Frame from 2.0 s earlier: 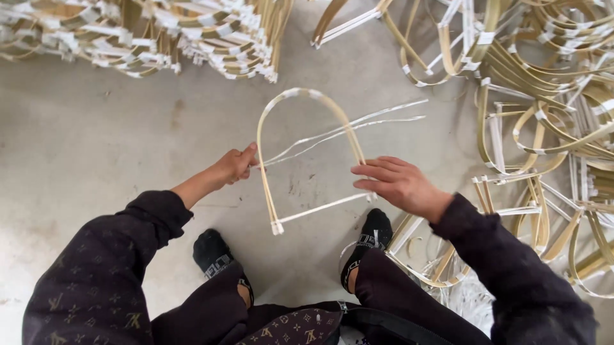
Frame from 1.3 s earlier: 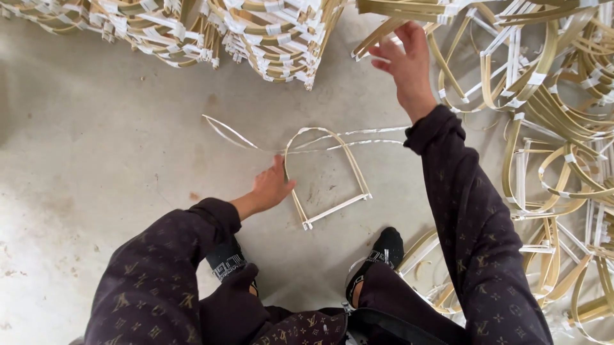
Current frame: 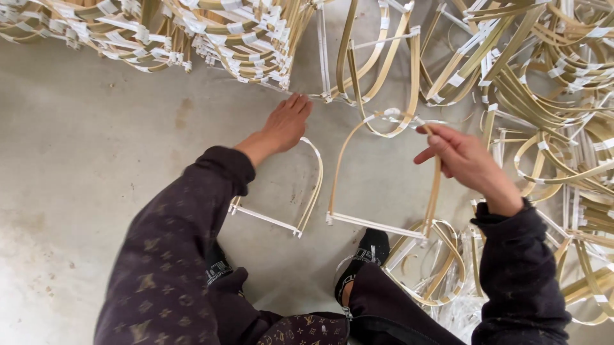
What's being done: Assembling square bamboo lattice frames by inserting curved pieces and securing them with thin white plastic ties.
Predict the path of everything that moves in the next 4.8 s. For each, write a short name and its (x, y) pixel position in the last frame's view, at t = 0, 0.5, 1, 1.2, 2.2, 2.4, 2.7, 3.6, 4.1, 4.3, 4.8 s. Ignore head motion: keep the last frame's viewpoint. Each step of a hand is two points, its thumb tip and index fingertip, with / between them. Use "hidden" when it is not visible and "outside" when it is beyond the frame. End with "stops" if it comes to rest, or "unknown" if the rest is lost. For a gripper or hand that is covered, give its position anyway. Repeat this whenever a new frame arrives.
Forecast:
U-shaped bamboo piece with white crossbar: (280, 187) (280, 187) (280, 187) (280, 187) (310, 176) (340, 145) (346, 146) (297, 184) (298, 171) stops
U-shaped bamboo piece with white crossbar: (384, 177) (354, 189) (308, 171) (297, 177) (280, 189) (293, 193) (300, 180) (299, 172) stops
thin white plastic tie: (312, 98) (321, 134) (287, 160) (270, 183) (264, 193) (276, 190) (274, 178) (273, 176) (280, 169) stops
thin white plastic tie: (307, 95) (326, 131) (292, 155) (271, 157) (264, 191) (275, 188) (272, 177) (268, 171) (279, 164) stops
left hand: (302, 126)/(309, 103) (292, 136)/(298, 133) (265, 139)/(281, 175) (264, 177)/(258, 192) (253, 183)/(244, 199) (263, 182)/(253, 198) (269, 170)/(264, 179) (234, 160)/(236, 160) (269, 168)/(262, 150) stops
right hand: (432, 137)/(419, 129) (390, 154)/(375, 147) (346, 135)/(332, 127) (337, 127)/(320, 127) (342, 179)/(346, 182) (371, 170)/(371, 164) (381, 178)/(373, 174) (337, 206)/(331, 204) (358, 148)/(361, 128) (367, 115)/(384, 89) (358, 119)/(368, 102)

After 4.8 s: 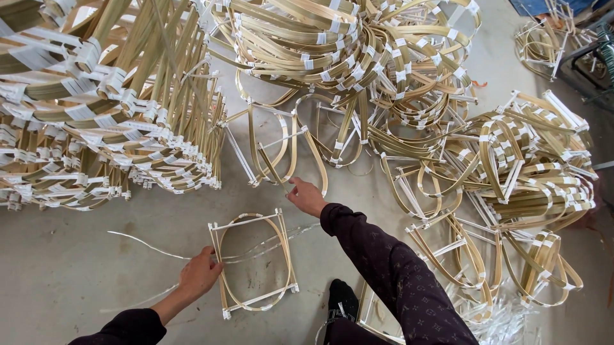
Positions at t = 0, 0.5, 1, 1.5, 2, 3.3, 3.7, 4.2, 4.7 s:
U-shaped bamboo piece with white crossbar: (296, 161) (296, 161) (293, 168) (296, 180) (251, 262) (252, 261) hidden hidden hidden
U-shaped bamboo piece with white crossbar: (271, 144) (271, 144) (271, 144) (271, 144) (271, 144) (246, 268) (250, 268) (250, 268) hidden
U-shaped bamboo piece with white crossbar: hidden hidden hidden hidden (245, 139) (245, 139) (245, 139) (256, 173) (243, 265)
left hand: (221, 265)/(213, 253) (221, 262)/(212, 246) (222, 264)/(210, 246) (218, 268)/(207, 242) (214, 268)/(207, 242) (213, 250)/(214, 251) (225, 262)/(220, 242) (222, 258)/(208, 241) (219, 254)/(215, 239)
right hand: (288, 196)/(291, 181) (283, 192)/(286, 175) (285, 188)/(288, 180) (320, 221)/(315, 213) (294, 246)/(280, 246) (276, 322)/(268, 308) (247, 182)/(252, 157) (274, 210)/(269, 207) (289, 304)/(271, 286)

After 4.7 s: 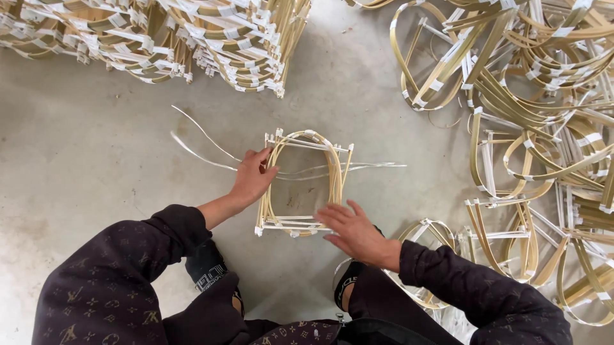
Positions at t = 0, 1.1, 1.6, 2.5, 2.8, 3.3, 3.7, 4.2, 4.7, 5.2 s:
U-shaped bamboo piece with white crossbar: hidden (391, 147) (370, 140) (362, 158) (313, 180) (303, 188) (303, 188) (303, 188) hidden hidden
U-shaped bamboo piece with white crossbar: hidden hidden (416, 56) (416, 56) (416, 56) (416, 56) (385, 99) (323, 163) (302, 187) (302, 187)
U-shaped bamboo piece with white crossbar: hidden hidden hidden hidden hidden (412, 112) (412, 112) (412, 112) (412, 112) (366, 126)
left hand: (275, 167)/(274, 151) (323, 158)/(332, 132) (312, 155)/(320, 130) (322, 186)/(331, 155) (272, 175)/(276, 151) (267, 177)/(259, 155) (267, 175)/(261, 155) (274, 185)/(273, 162) (269, 178)/(266, 156) (262, 167)/(263, 155)
right hand: (330, 234)/(319, 212) (441, 219)/(432, 219) (414, 191)/(401, 172) (375, 200)/(362, 183) (346, 220)/(338, 208) (388, 117)/(406, 89) (392, 145)/(397, 141) (386, 216)/(375, 212) (399, 168)/(401, 153) (379, 195)/(378, 187)

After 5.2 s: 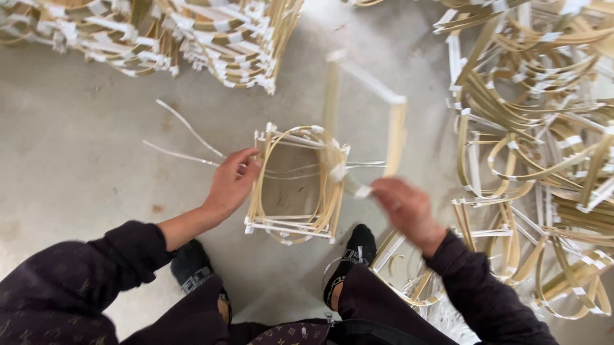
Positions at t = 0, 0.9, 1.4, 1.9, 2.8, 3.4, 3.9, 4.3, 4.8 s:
U-shaped bamboo piece with white crossbar: (365, 125) (300, 178) (300, 178) (300, 178) hidden hidden hidden hidden hidden
U-shaped bamboo piece with white crossbar: hidden (461, 43) (457, 125) (410, 119) (295, 187) (295, 187) (295, 187) hidden hidden
U-shaped bamboo piece with white crossbar: hidden hidden hidden hidden hidden (412, 44) (339, 192) (353, 208) (326, 191)
U-shaped bamboo piece with white crossbar: hidden hidden hidden hidden hidden (409, 38) (436, 66) (503, 43) (457, 59)
left hand: (255, 164)/(257, 151) (248, 151)/(247, 141) (256, 164)/(242, 140) (265, 167)/(265, 136) (264, 169)/(263, 150) (272, 169)/(274, 149) (279, 168)/(288, 166) (284, 180)/(294, 176) (274, 173)/(283, 159)
right hand: (375, 195)/(374, 188) (457, 32)/(461, 39) (519, 84)/(510, 87) (404, 203)/(404, 183) (382, 72)/(396, 63) (480, 53)/(470, 69) (478, 105)/(463, 110) (502, 102)/(491, 107) (491, 104)/(477, 109)

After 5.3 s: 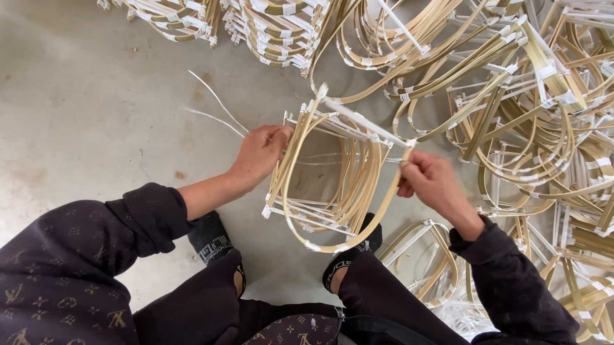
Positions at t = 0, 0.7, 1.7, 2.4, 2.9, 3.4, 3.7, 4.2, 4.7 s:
U-shaped bamboo piece with white crossbar: (343, 171) (342, 165) (332, 163) (336, 158) stops
thin white plastic tie: (302, 162) (302, 162) (302, 162) (276, 158) (270, 168) (281, 162) (280, 137) (292, 144) (293, 154)
left hand: (289, 131)/(293, 135) (285, 135)/(295, 140) (284, 142)/(300, 151) (254, 157)/(259, 150) (249, 178)/(254, 171) (275, 162)/(280, 159) (276, 151)/(282, 148) (286, 149)/(293, 144) (280, 146)/(288, 142)
right hand: (405, 162)/(399, 172) (388, 156)/(359, 163) (364, 163)/(351, 165) (402, 126)/(395, 115) (320, 167)/(319, 161) (304, 171)/(309, 167) (322, 167)/(320, 162) (312, 159)/(296, 148) (310, 166)/(302, 157)

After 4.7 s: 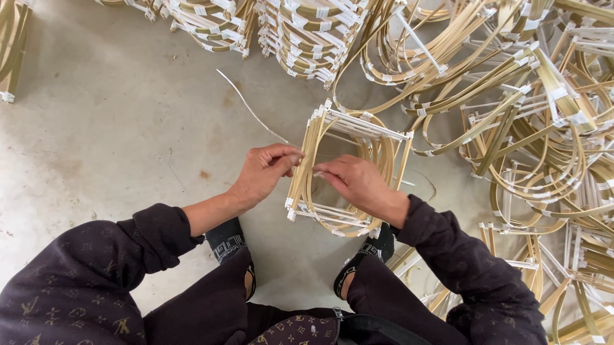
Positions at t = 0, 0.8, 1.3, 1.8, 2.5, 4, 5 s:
thin white plastic tie: (309, 165) (321, 157) (330, 160) (319, 158) (321, 153) (338, 143) (318, 148)
left hand: (295, 157)/(303, 154) (317, 154)/(318, 159) (314, 180)/(328, 170) (284, 142)/(293, 154) (299, 131)/(296, 148) (310, 151)/(306, 149) (307, 158)/(303, 153)
right hand: (323, 178)/(316, 169) (327, 162)/(320, 141) (328, 165)/(322, 168) (348, 140)/(342, 146) (343, 152)/(335, 151) (326, 150)/(322, 148) (320, 153)/(314, 153)

